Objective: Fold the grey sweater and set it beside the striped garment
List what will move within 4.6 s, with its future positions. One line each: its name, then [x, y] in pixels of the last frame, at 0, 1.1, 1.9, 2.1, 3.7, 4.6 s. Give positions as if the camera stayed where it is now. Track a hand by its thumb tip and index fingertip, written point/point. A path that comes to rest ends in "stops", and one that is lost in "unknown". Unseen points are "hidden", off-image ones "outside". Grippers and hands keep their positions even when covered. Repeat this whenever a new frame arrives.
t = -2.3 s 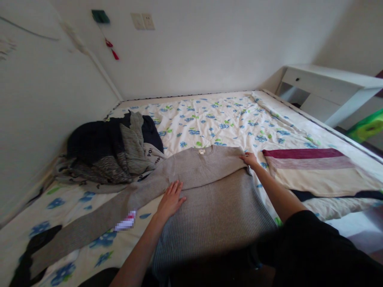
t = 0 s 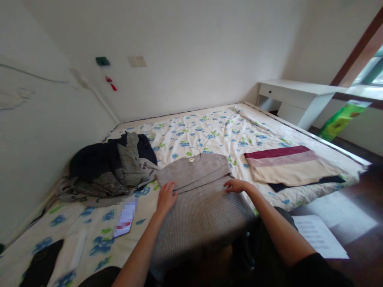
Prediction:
left hand: [176, 192]/[179, 183] [161, 197]/[159, 196] [167, 194]/[161, 194] [169, 195]/[162, 193] [163, 187]/[163, 186] [166, 167]/[164, 166]
right hand: [226, 192]/[223, 187] [225, 162]/[226, 162] [230, 172]/[230, 167] [229, 173]/[230, 168] [228, 170]/[227, 165] [222, 159]/[225, 153]

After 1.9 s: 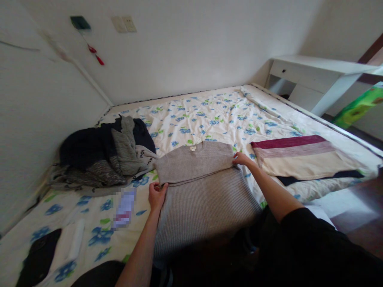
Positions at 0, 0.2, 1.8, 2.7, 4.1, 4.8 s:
left hand: [166, 184]/[159, 185] [168, 185]/[160, 184] [161, 177]/[161, 176] [164, 156]/[161, 155] [166, 214]/[161, 218] [166, 228]/[157, 234]
right hand: [234, 162]/[234, 157] [233, 163]/[234, 158] [232, 160]/[231, 155] [226, 148]/[229, 142] [244, 201]/[251, 195] unknown

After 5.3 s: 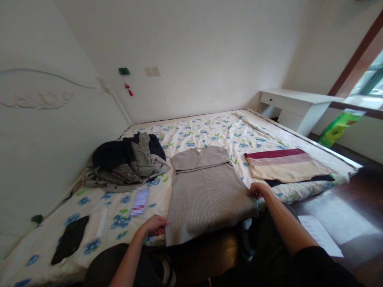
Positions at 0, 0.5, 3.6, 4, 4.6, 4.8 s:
grey ribbed sweater: [206, 191] [206, 190] [203, 178] [203, 187] stops
left hand: [174, 223]/[163, 226] [176, 217]/[165, 220] [166, 149]/[167, 149] [172, 185]/[169, 186] [171, 180]/[166, 175] [172, 184]/[168, 180]
right hand: [248, 198]/[253, 197] [246, 193]/[248, 193] [231, 140]/[229, 142] [229, 171]/[233, 174] [234, 171]/[236, 166] [234, 173]/[238, 169]

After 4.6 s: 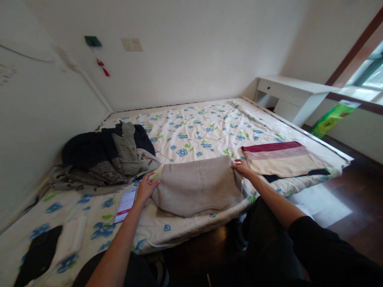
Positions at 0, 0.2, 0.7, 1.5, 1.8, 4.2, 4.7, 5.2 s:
grey ribbed sweater: [199, 186] [200, 185] [200, 186] [196, 193] [196, 193] [197, 192] stops
left hand: [161, 180]/[155, 174] [163, 183]/[158, 179] [166, 195]/[161, 196] [164, 192]/[158, 192] [166, 183]/[161, 188] [162, 204]/[156, 204] unknown
right hand: [231, 167]/[234, 162] [231, 169]/[235, 164] [232, 175]/[235, 173] [228, 173]/[231, 173] [226, 170]/[228, 169] [235, 184]/[238, 181] [237, 186]/[241, 185] unknown

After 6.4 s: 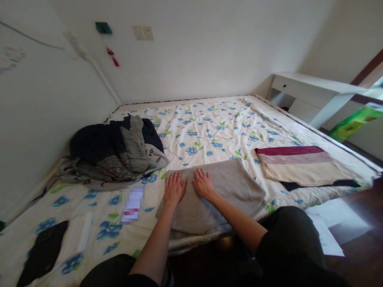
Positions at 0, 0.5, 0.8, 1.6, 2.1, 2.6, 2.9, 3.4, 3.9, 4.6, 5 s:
left hand: [184, 179]/[181, 172] [184, 180]/[183, 172] [184, 180]/[182, 172] [193, 176]/[190, 168] [200, 175]/[197, 168] [185, 178]/[179, 171] [184, 178]/[179, 171] [184, 178]/[179, 171] [184, 178]/[179, 171] [164, 198]/[161, 196] [166, 208]/[162, 212]
right hand: [193, 179]/[194, 171] [192, 178]/[197, 169] [212, 171]/[219, 164] [232, 166]/[238, 161] [232, 167]/[238, 161] [226, 168]/[227, 160] [190, 179]/[191, 168] [210, 173]/[213, 164] [231, 167]/[236, 161] [251, 183]/[252, 184] [253, 188]/[258, 191]

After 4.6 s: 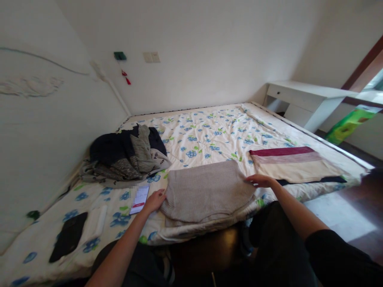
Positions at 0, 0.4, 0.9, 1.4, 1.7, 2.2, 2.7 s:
left hand: [166, 195]/[164, 194] [167, 203]/[165, 206] [173, 206]/[168, 207] [171, 222]/[165, 220] [164, 227]/[159, 225] [168, 193]/[165, 196] [173, 199]/[166, 203]
right hand: [243, 180]/[244, 182] [245, 185]/[250, 188] [242, 185]/[246, 185] [251, 196]/[254, 195] [256, 200]/[259, 197] [243, 175]/[244, 176] [240, 180]/[243, 182]

